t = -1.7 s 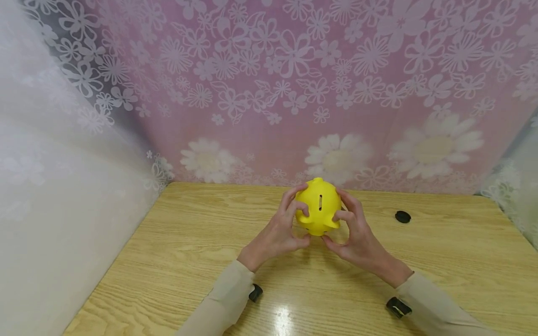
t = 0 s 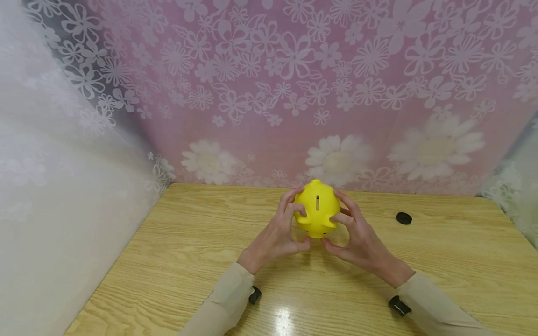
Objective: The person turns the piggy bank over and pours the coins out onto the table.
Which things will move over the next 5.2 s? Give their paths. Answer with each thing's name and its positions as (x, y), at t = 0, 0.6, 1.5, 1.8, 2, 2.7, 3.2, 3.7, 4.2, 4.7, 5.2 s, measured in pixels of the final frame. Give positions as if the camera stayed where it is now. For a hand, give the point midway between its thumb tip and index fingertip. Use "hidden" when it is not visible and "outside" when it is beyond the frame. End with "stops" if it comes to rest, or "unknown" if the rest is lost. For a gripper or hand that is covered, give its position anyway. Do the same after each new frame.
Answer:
yellow piggy bank: (317, 209) (318, 214) (316, 229) (315, 231) (315, 231) (314, 229) (313, 223) (315, 215) (314, 212) (317, 203) (317, 205)
left hand: (311, 227) (315, 218) (312, 204) (313, 204) (312, 205) (312, 205) (313, 211) (312, 223) stops
right hand: (333, 228) (335, 218) (331, 206) (331, 208) (330, 208) (331, 209) (329, 213) (332, 225) stops

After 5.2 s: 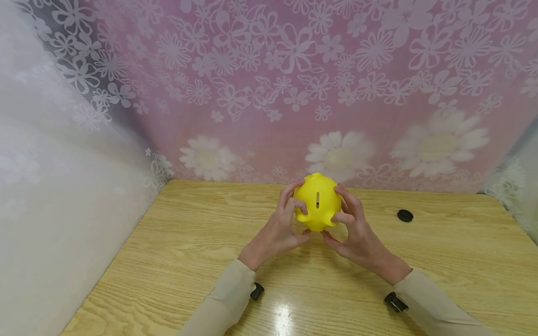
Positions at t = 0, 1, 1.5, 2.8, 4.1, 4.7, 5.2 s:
yellow piggy bank: (318, 203) (315, 216) (316, 222) (317, 231) (313, 208) stops
left hand: (311, 222) (314, 218) (314, 211) (311, 206) (309, 221) stops
right hand: (333, 225) (331, 220) (330, 212) (330, 206) (325, 224) (328, 226) (330, 227)

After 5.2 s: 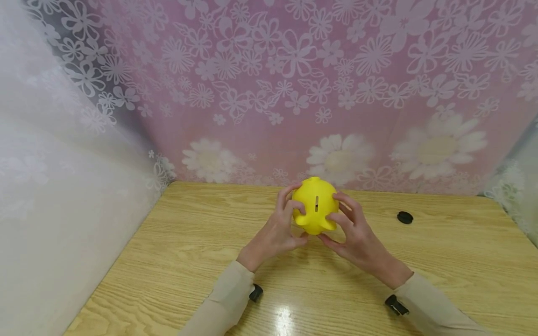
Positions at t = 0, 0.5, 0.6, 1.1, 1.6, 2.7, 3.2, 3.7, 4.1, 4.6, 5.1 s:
yellow piggy bank: (315, 206) (316, 207) (316, 207) (316, 212) (318, 220) (316, 224) (317, 214) (316, 205) (317, 206) stops
left hand: (310, 224) (311, 223) (310, 224) (313, 218) (314, 203) (312, 207) (315, 222) stops
right hand: (330, 228) (330, 228) (330, 227) (331, 220) (333, 205) (331, 212) (332, 224) stops

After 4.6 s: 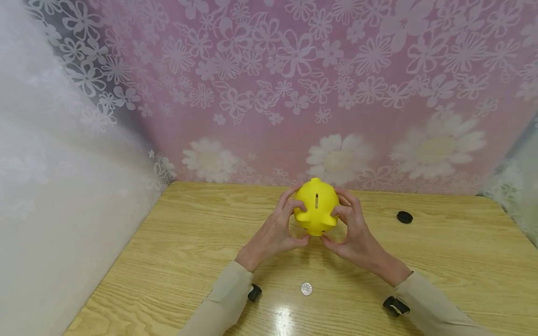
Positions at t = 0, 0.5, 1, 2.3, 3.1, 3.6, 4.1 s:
yellow piggy bank: (316, 207) (316, 209) (315, 218) (315, 230) (314, 217) (314, 202) (315, 203)
left hand: (311, 224) (313, 220) (314, 204) (312, 203) (312, 210) (310, 220) (309, 222)
right hand: (332, 227) (332, 223) (329, 208) (330, 207) (330, 211) (330, 223) (332, 225)

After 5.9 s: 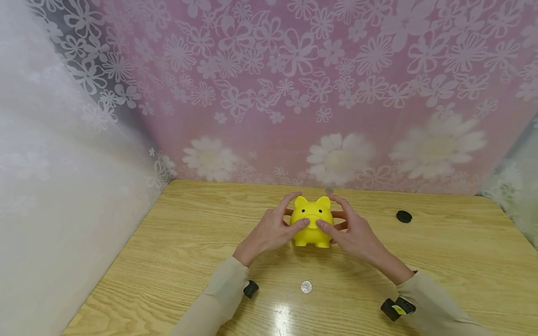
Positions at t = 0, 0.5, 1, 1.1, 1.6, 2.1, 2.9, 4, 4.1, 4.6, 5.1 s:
yellow piggy bank: (312, 222) (312, 221) (313, 203) (314, 202) (314, 203) (314, 217) (315, 223) (314, 224) (314, 224) (316, 217) (316, 211)
left hand: (311, 206) (312, 208) (310, 220) (309, 220) (309, 221) (312, 211) (313, 205) (314, 209) (314, 210) (317, 214) (315, 219)
right hand: (328, 210) (329, 210) (328, 220) (329, 221) (329, 221) (329, 212) (330, 207) (330, 212) (329, 213) (329, 216) (331, 222)

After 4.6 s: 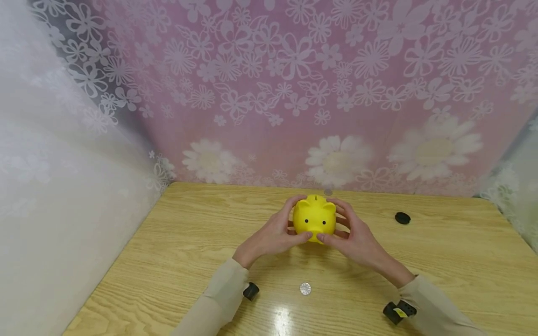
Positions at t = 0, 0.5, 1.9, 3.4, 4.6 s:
yellow piggy bank: (314, 218) (315, 212) (316, 204) (316, 225) (317, 229)

